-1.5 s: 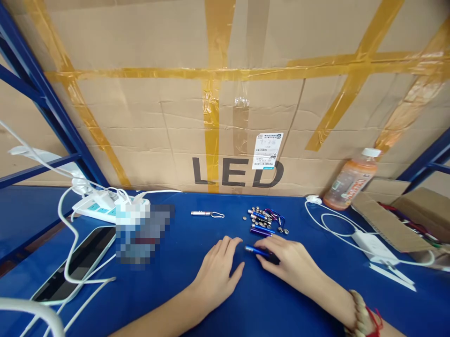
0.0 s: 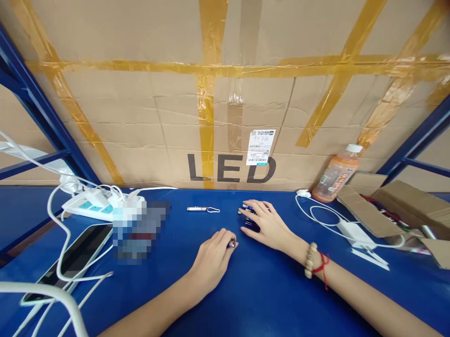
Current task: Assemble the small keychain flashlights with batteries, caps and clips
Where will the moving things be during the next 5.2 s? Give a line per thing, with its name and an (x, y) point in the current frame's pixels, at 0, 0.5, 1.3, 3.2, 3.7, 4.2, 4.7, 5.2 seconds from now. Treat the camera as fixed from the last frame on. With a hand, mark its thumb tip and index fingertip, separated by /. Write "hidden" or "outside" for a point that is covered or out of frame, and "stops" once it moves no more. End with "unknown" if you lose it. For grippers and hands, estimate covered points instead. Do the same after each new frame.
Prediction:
blue flashlight barrel: (231, 243) (228, 240) (243, 242) (251, 230) stops
silver flashlight: (197, 209) (197, 209) (197, 209) (197, 209) (197, 209) (197, 209) (214, 209) (236, 210)
silver carabiner clip: (214, 210) (214, 210) (214, 210) (214, 210) (214, 210) (214, 210) (212, 208) (242, 217)
left hand: (233, 241)/(234, 247) (230, 239)/(230, 241) (235, 249)/(232, 243) (227, 216)/(227, 214) (232, 216)/(229, 213) (227, 212)/(227, 209) (206, 211)/(204, 205) (240, 211)/(241, 214)
right hand: (243, 227)/(239, 212) (241, 233)/(236, 229) (234, 227)/(233, 222) unknown

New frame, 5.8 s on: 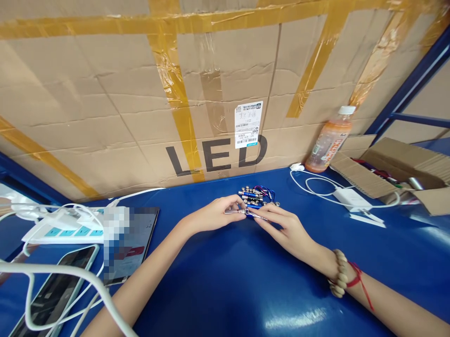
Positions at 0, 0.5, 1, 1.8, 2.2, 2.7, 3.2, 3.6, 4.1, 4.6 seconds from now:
silver flashlight: (236, 212) (244, 210) (244, 207) (253, 209) (257, 219) (245, 213) (243, 216) (246, 220) (237, 213) (241, 215)
silver carabiner clip: (252, 214) (253, 211) (254, 210) (261, 206) (276, 188) (259, 210) (257, 210) (272, 192) hidden hidden
left hand: (246, 215)/(246, 213) (248, 205)/(236, 219) (250, 208)/(245, 221) (257, 213)/(257, 219) (262, 223)/(262, 224) (261, 215)/(252, 218) (265, 215)/(251, 216) (269, 225)/(253, 221) (265, 215)/(243, 212) (266, 216)/(248, 216)
right hand: (258, 220)/(245, 209) (260, 218)/(251, 209) (260, 218)/(251, 205) (265, 212)/(257, 206) (277, 196)/(272, 187) (263, 218)/(254, 209) (262, 215)/(250, 210) (275, 199)/(269, 192) (264, 212)/(256, 206) (260, 219)/(258, 222)

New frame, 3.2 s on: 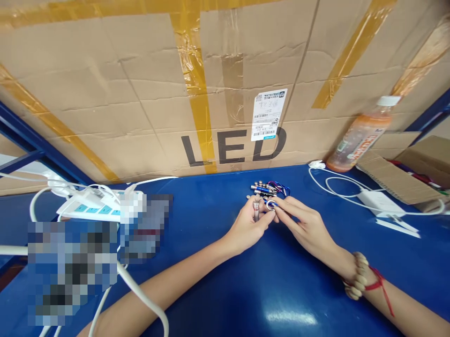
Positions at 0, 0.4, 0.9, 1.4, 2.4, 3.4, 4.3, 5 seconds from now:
silver flashlight: (256, 209) (259, 214) (251, 206) (255, 208) (263, 204) (258, 206) (234, 220) (236, 234)
silver carabiner clip: (271, 204) (289, 188) hidden hidden hidden hidden hidden hidden
left hand: (281, 210)/(265, 210) (284, 220)/(267, 215) (280, 210)/(256, 205) (282, 210)/(261, 210) (268, 205)/(271, 195) (269, 204)/(269, 212) (234, 223)/(238, 222) (243, 236)/(245, 233)
right hand: (277, 210)/(264, 204) (292, 194)/(285, 187) (280, 207)/(271, 200) (274, 213)/(272, 216) (269, 211)/(265, 205) (272, 210)/(265, 203) (276, 199)/(274, 199) (276, 200)/(276, 199)

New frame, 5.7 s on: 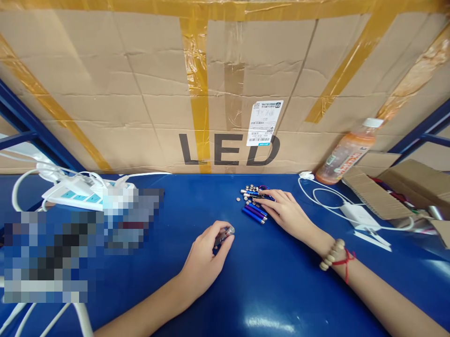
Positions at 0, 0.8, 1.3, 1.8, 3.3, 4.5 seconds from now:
left hand: (231, 236)/(232, 235) (231, 237)/(233, 235) (235, 241)/(241, 237) (236, 240)/(244, 235) (225, 237)/(231, 235) (231, 240)/(234, 232)
right hand: (263, 205)/(254, 200) (262, 210)/(256, 207) (261, 207)/(259, 207) (244, 238)/(241, 239) (264, 208)/(263, 208) (245, 232)/(239, 222)

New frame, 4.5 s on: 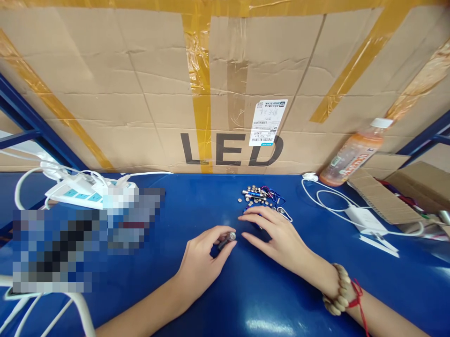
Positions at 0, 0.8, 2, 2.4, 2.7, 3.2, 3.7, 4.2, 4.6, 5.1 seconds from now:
silver flashlight: (226, 240) (230, 243) (222, 233) (218, 228) (222, 234) (234, 245) (235, 242) (238, 247) (236, 244) (236, 252)
silver flashlight end cap: hidden hidden hidden hidden (274, 208) (241, 235) (241, 240) (245, 246) (242, 243) (245, 253)
left hand: (232, 242)/(235, 234) (231, 245)/(238, 240) (224, 234)/(229, 229) (218, 230)/(224, 226) (222, 236)/(229, 233) (232, 248)/(240, 246) (234, 243)/(242, 242) (235, 246)/(246, 245) (234, 243)/(245, 248) (235, 251)/(242, 256)
right hand: (247, 234)/(241, 224) (239, 213)/(235, 203) (250, 223)/(245, 219) (273, 206)/(270, 203) (269, 206)/(273, 208) (240, 239)/(246, 235) (242, 244)/(240, 240) (245, 249)/(244, 247) (243, 252)/(244, 254) (243, 253)/(248, 260)

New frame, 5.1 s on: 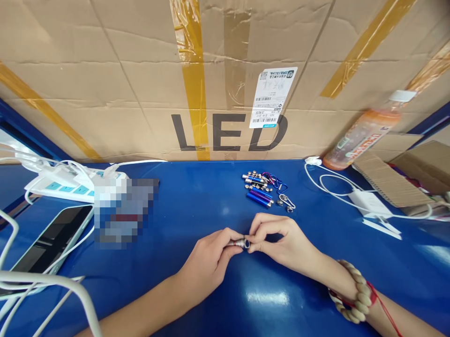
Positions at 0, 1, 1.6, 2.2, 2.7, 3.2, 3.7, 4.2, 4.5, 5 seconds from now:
silver flashlight: (237, 243) (226, 233) (222, 236) (217, 231) (211, 230) (217, 235) (218, 240) (228, 237) (236, 237) (229, 229)
silver carabiner clip: (287, 201) (287, 201) (287, 201) (285, 199) (254, 210) (239, 242) (239, 245) (249, 222) (244, 231) (242, 229)
silver flashlight end cap: (247, 244) (239, 227) (234, 225) (229, 218) (212, 217) (219, 226) (220, 233) (232, 234) (239, 236) (233, 227)
left hand: (236, 242)/(243, 247) (235, 230)/(238, 229) (234, 228)/(235, 229) (228, 224)/(227, 221) (228, 225)/(217, 234) (230, 228)/(221, 239) (229, 234)/(222, 246) (231, 236)/(235, 241) (234, 237)/(235, 256) (228, 231)/(237, 237)
right hand: (245, 245)/(251, 251) (252, 222)/(247, 206) (307, 192)/(292, 188) (287, 203)/(288, 205) (263, 216)/(259, 213) (242, 249)/(229, 234) (240, 248)/(233, 242) (254, 230)/(243, 216) (252, 239)/(238, 222) (249, 236)/(234, 220)

